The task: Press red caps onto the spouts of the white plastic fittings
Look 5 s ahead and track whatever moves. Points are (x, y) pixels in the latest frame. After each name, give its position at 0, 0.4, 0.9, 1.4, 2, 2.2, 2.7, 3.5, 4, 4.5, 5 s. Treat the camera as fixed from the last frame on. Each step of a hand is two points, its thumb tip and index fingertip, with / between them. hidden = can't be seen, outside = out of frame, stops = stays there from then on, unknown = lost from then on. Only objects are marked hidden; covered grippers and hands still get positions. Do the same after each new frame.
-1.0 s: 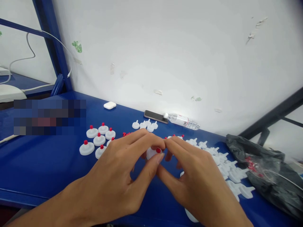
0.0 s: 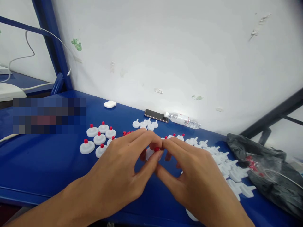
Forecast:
white plastic spouted fitting: (151, 153) (149, 156) (149, 157) (148, 160) (159, 158) (159, 157) (161, 149) (154, 160) (177, 145) (217, 185) (217, 185)
small red cap: (157, 149) (156, 152) (156, 153) (155, 154) (159, 151) (160, 150) hidden hidden (186, 144) (205, 170) (205, 170)
left hand: (156, 151)/(162, 153) (156, 151)/(157, 155) (155, 153)/(157, 157) (156, 154)/(155, 157) (157, 154)/(166, 158) (158, 152)/(164, 155) (165, 150)/(161, 134) (177, 173)/(171, 148) (160, 153)/(159, 133) (152, 168)/(157, 160) (166, 183)/(176, 161)
right hand: (159, 159)/(155, 157) (159, 162)/(156, 162) (161, 163)/(158, 164) (157, 167)/(155, 166) (159, 163)/(156, 160) (159, 163)/(156, 159) (162, 157)/(157, 144) (161, 166)/(156, 158) (181, 143)/(174, 140) (202, 150)/(197, 152) (196, 152)/(192, 156)

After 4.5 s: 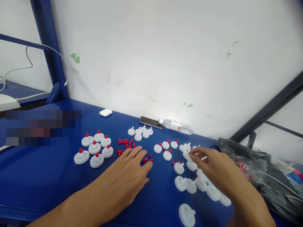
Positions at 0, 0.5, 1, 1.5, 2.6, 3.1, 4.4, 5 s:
white plastic spouted fitting: (180, 183) (180, 183) (180, 183) (182, 185) (179, 180) (173, 177) (163, 164) (168, 168)
left hand: (146, 176)/(151, 167) (159, 190)/(169, 167) (165, 194)/(166, 176) (142, 170)/(144, 154) (137, 166)/(141, 168) (135, 166)/(142, 168) (158, 177)/(168, 171) (160, 178)/(168, 175)
right hand: (193, 155)/(189, 158) (188, 158)/(185, 161) (180, 171)/(175, 160) (180, 176)/(172, 167) (186, 177)/(175, 169) (178, 173)/(170, 166) (167, 169)/(166, 169) (169, 174)/(165, 170)

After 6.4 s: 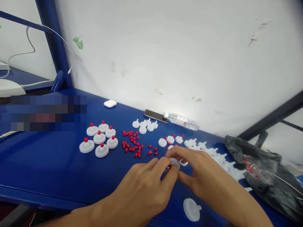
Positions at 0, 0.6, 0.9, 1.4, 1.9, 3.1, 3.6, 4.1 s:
white plastic spouted fitting: (175, 163) (177, 160) (176, 158) (173, 155) (173, 159) (173, 162) (170, 159) (169, 159)
left hand: (166, 175)/(177, 166) (169, 174)/(179, 165) (169, 174)/(180, 166) (168, 175)/(178, 164) (169, 174)/(180, 166) (172, 181)/(180, 170) (169, 183)/(177, 170) (166, 177)/(179, 167)
right hand: (173, 167)/(166, 164) (176, 165)/(168, 158) (175, 164)/(168, 156) (180, 171)/(169, 147) (175, 174)/(166, 151) (184, 182)/(163, 160) (184, 180)/(168, 163) (184, 185)/(174, 171)

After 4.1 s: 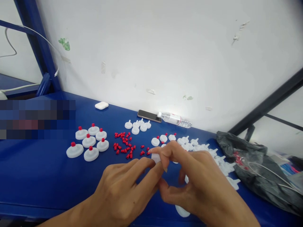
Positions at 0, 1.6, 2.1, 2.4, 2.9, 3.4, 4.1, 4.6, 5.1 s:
white plastic spouted fitting: (157, 158) (159, 198) (146, 170) (145, 169) (163, 165) (187, 148) (190, 180) stops
small red cap: hidden (162, 218) hidden hidden hidden (194, 143) (186, 172) stops
right hand: (171, 183)/(160, 169) (141, 202)/(150, 211) (110, 214)/(126, 205) (129, 195)/(118, 206) (141, 171)/(144, 175) (187, 144)/(188, 147) (208, 150)/(197, 145) (204, 156)/(194, 147) (205, 154)/(195, 145)

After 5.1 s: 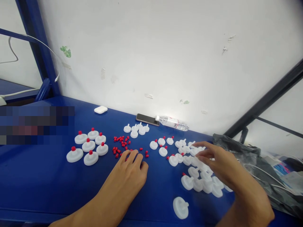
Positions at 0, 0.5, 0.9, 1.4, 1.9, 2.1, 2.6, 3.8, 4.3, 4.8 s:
left hand: (137, 164)/(141, 165) (138, 164)/(143, 166) (143, 168)/(150, 164) (145, 171)/(153, 170) (142, 174)/(153, 173) (143, 176)/(152, 173) (145, 175)/(152, 174) (143, 179)/(151, 179) (142, 184)/(150, 183) (142, 183)/(150, 184)
right hand: (201, 156)/(192, 148) (195, 151)/(191, 147) (177, 152)/(173, 145) (160, 167)/(154, 167) (160, 164)/(156, 169) (160, 165)/(158, 171) (158, 167)/(156, 172) (156, 169)/(156, 177) stops

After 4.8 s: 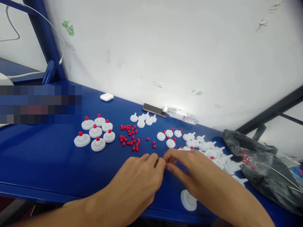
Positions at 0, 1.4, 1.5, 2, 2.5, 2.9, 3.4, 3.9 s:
small red cap: hidden hidden hidden hidden hidden (169, 156) (183, 180) (182, 179)
left hand: (150, 173)/(159, 174) (153, 173)/(161, 171) (152, 172)/(161, 170) (152, 162)/(161, 161) (155, 161)/(162, 161) (157, 163)/(167, 159) (177, 177)/(181, 174) (178, 178)/(185, 174)
right hand: (167, 162)/(165, 170) (169, 163)/(166, 169) (169, 162)/(165, 167) (170, 153)/(167, 159) (168, 156)/(165, 165) (170, 155)/(166, 165) (170, 180)/(164, 178) (173, 176)/(163, 182)

